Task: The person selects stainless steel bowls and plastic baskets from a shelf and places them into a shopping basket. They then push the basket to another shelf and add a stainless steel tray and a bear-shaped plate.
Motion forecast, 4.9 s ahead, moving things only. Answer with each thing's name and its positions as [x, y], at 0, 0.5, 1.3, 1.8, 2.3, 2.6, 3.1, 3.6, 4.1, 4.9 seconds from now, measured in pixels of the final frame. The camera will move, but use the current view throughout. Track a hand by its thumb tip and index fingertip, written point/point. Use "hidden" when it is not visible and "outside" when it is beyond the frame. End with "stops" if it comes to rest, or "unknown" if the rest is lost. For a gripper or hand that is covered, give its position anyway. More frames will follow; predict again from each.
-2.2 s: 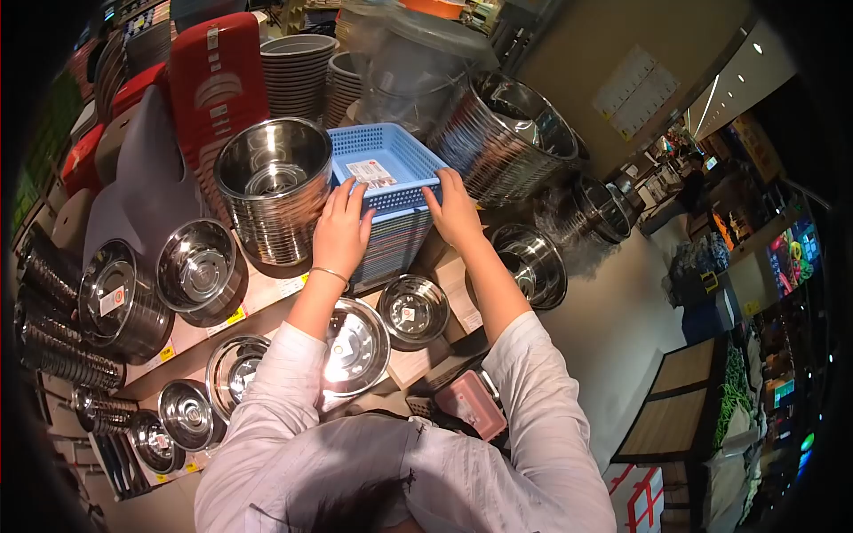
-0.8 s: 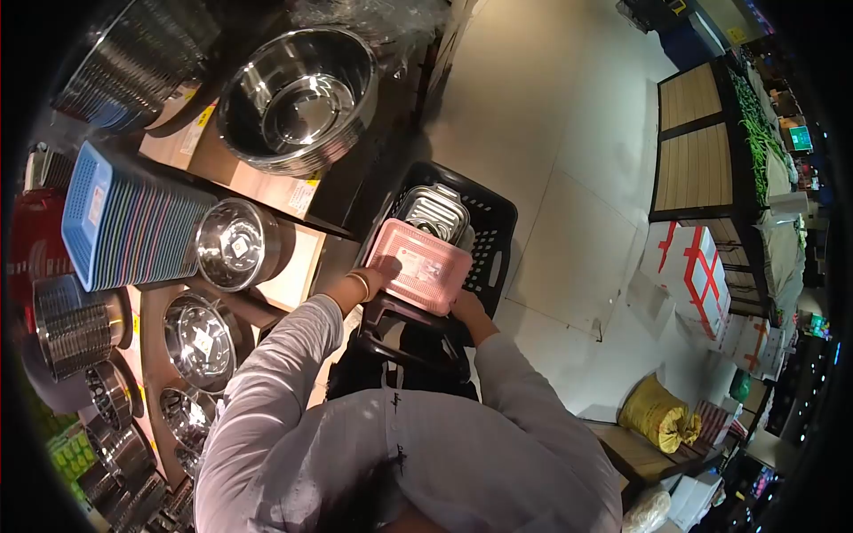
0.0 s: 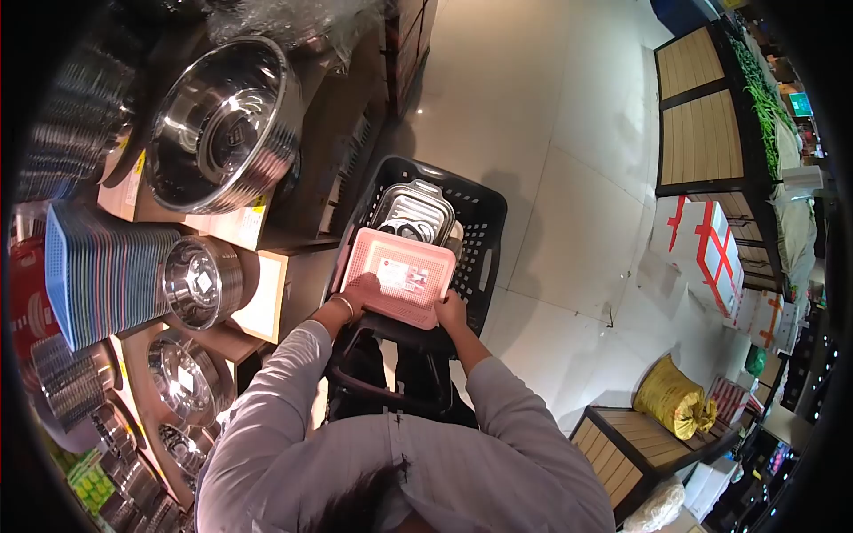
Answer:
pink perforated plastic basket: [399, 277] [395, 274] [55, 294] [47, 285] [58, 255] [62, 256] [58, 273] stops
blue perforated plastic basket: hidden [370, 307] [370, 307] [370, 307] [370, 307] [370, 307] [376, 294] [399, 277] stops
left hand: [364, 311]/[365, 301] [337, 333]/[352, 320] [74, 420]/[52, 410] [63, 389]/[49, 378] [64, 355]/[51, 338] [74, 348]/[59, 332] [75, 347]/[56, 334] [367, 302]/[372, 293] [376, 308]/[373, 305] [373, 305]/[371, 293]
right hand: [435, 299]/[442, 296] [484, 307]/[486, 304] [60, 383]/[66, 359] [46, 356]/[49, 341] [66, 324]/[65, 289] [107, 333]/[109, 320] [390, 301]/[393, 299] [446, 306]/[463, 301] [435, 301]/[448, 293] [435, 302]/[443, 294]

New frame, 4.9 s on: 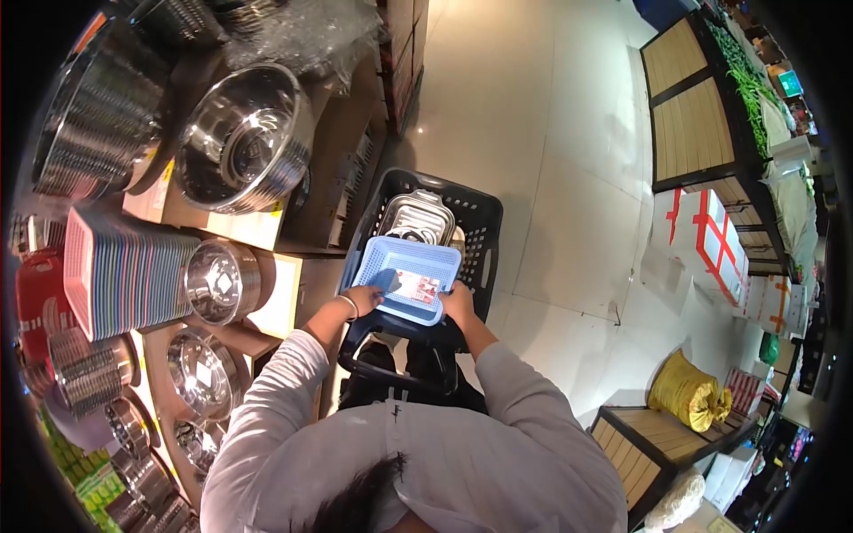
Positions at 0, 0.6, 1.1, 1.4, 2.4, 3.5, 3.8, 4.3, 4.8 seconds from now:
blue perforated plastic basket: [405, 278] [345, 284] [98, 326] [61, 322] [74, 278] stops
blue perforated plastic basket: hidden hidden [384, 286] [384, 286] [384, 286] [405, 277] [405, 279] [402, 286] [363, 284]
left hand: [382, 301]/[379, 292] [310, 372]/[322, 360] [110, 440]/[80, 421] [92, 422]/[68, 408] [106, 339]/[79, 336] [398, 310]/[392, 303] [424, 323]/[424, 316] [422, 338]/[420, 321] [408, 366]/[423, 352]
right hand: [438, 296]/[446, 289] [452, 297]/[457, 289] [135, 304]/[154, 299] [62, 288]/[80, 281] [85, 262]/[82, 226] [447, 296]/[463, 293] [437, 302]/[448, 295] [435, 307]/[441, 299] [440, 317]/[450, 284]

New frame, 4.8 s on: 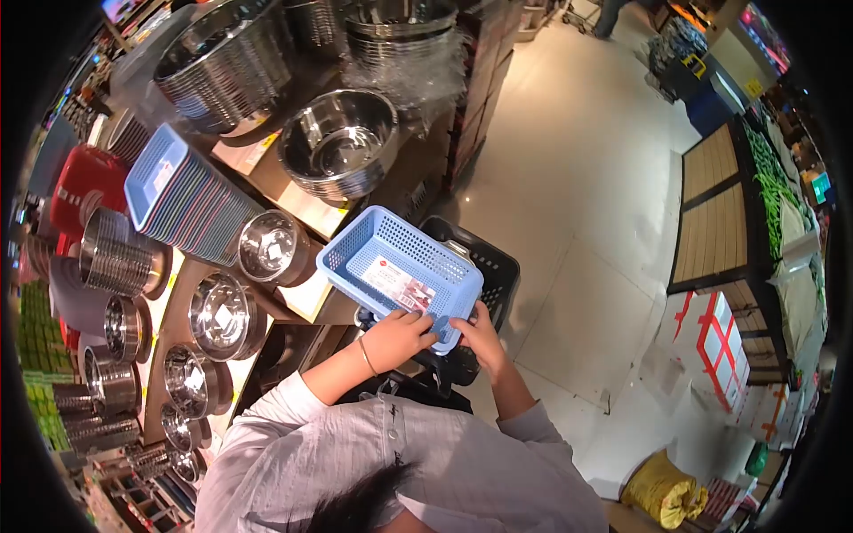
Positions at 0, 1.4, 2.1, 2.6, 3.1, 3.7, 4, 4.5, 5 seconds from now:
blue perforated plastic basket: [400, 277] [155, 174] [157, 166] [150, 175] stops
blue perforated plastic basket: hidden [398, 314] [398, 314] [398, 314] [425, 307] [425, 307] [426, 305] [422, 298] [269, 256]
left hand: [418, 344]/[433, 337] [133, 224]/[121, 220] [147, 218]/[145, 190] [175, 199]/[173, 183] [401, 319]/[406, 316] [413, 329]/[414, 326] [412, 325]/[417, 315] [403, 328]/[415, 322] [230, 309]/[238, 300]
right hand: [453, 319]/[466, 301] [134, 199]/[169, 158] [158, 201]/[167, 177] [348, 244]/[349, 242] [459, 337]/[465, 341] [444, 334]/[451, 335] [448, 319]/[448, 323] [471, 329]/[465, 339] [373, 243]/[368, 240]

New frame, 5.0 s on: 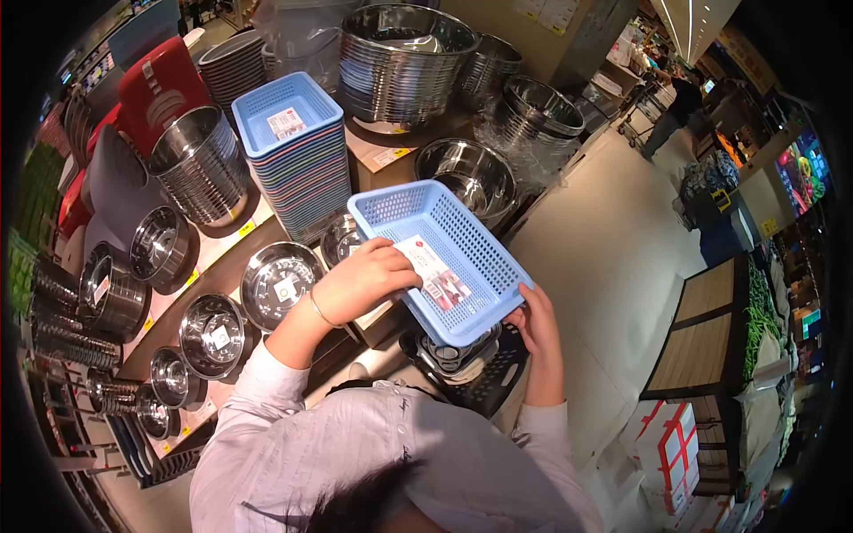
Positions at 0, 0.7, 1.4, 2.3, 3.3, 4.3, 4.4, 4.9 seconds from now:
blue perforated plastic basket: [439, 260] [303, 118] [282, 105] [286, 115] stops
black wheeled shopping basket: [473, 365] [473, 365] [473, 365] [473, 365] [463, 348] [487, 340] stops
left hand: [400, 290]/[415, 286] [253, 190]/[260, 145] [255, 132]/[273, 114] [287, 145]/[278, 139] [448, 355]/[443, 352] [466, 379]/[454, 378] [466, 377]/[454, 377] [466, 371]/[456, 369]
right hand: [524, 284]/[511, 279] [353, 113]/[367, 114] [312, 108]/[334, 94] [479, 277]/[475, 273] [472, 385]/[473, 386] [460, 397]/[461, 397] [459, 396]/[460, 395] [457, 388]/[457, 388]

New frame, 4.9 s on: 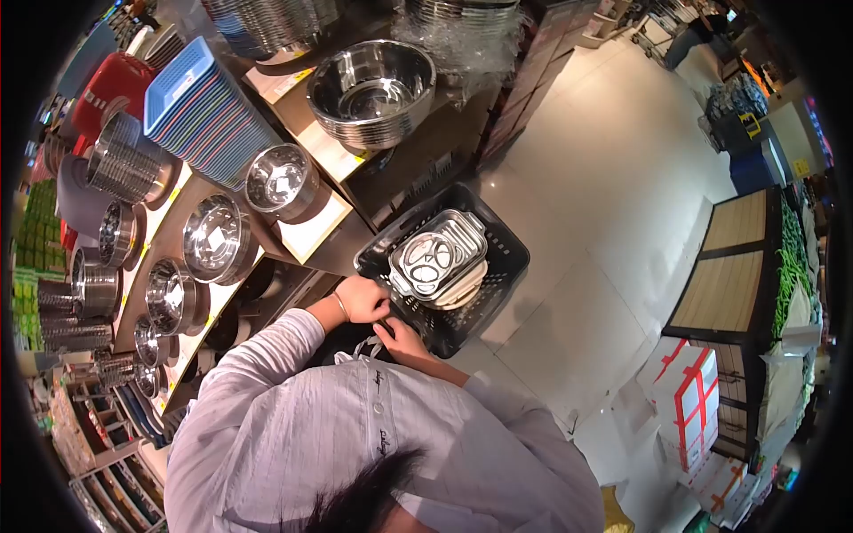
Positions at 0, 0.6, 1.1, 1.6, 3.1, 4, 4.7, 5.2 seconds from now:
black wheeled shopping basket: [444, 269] [480, 223] [528, 190] [572, 164] [621, 82] [579, 44] [537, 14] [503, 0]
left hand: [386, 307]/[377, 304] [459, 251]/[446, 249] [513, 203]/[496, 205] [565, 166]/[555, 166] [639, 91]/[632, 96] [612, 47]/[607, 49] [562, 14]/[557, 16] outside
right hand: [376, 327]/[385, 326] [442, 273]/[464, 280] [499, 210]/[514, 224] [567, 168]/[578, 182] [643, 102]/[645, 104] [613, 52]/[613, 54] [562, 17]/[563, 18] [531, 1]/[528, 2]

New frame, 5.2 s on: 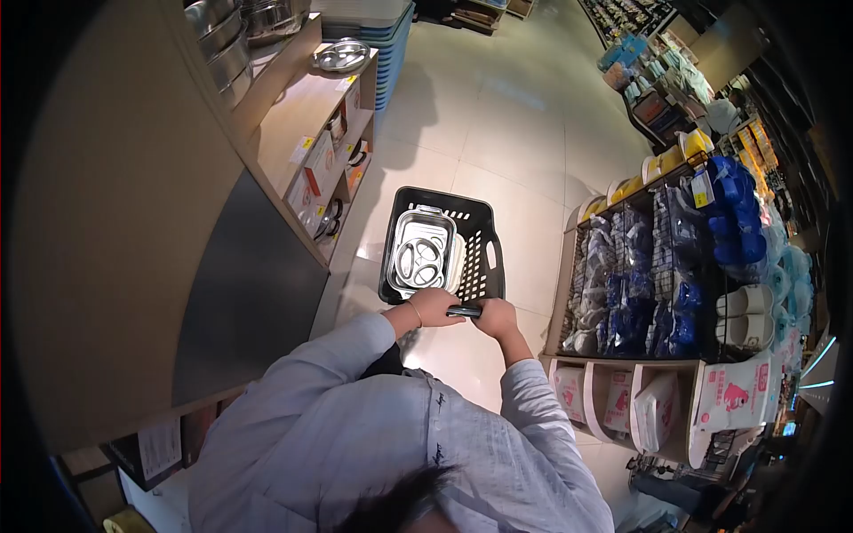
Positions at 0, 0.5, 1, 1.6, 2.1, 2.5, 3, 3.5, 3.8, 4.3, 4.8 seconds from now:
black wheeled shopping basket: [443, 249] [460, 176] [470, 122] [457, 92] [447, 95] [442, 120] [441, 141] stops
bear-shaped steel plate: [418, 261] [418, 261] [418, 261] [418, 261] [418, 261] [418, 261] [433, 208] [432, 204] [434, 184] [395, 78] [343, 59]
left hand: [462, 321]/[449, 312] [478, 228]/[468, 224] [490, 158]/[481, 157] [497, 120]/[490, 121] [508, 117]/[506, 120] [506, 144]/[514, 142] [414, 158]/[403, 160] [418, 157]/[412, 161] [419, 146]/[412, 150] [392, 70]/[387, 75] [328, 62]/[323, 66]
right hand: [476, 316]/[474, 308] [489, 232]/[493, 232] [497, 165]/[501, 166] [505, 123]/[508, 123] [510, 114]/[505, 120] [461, 118]/[465, 123] [449, 167]/[458, 170] [455, 164]/[460, 166] [459, 150]/[463, 151] [432, 44]/[432, 41] [372, 39]/[373, 34]

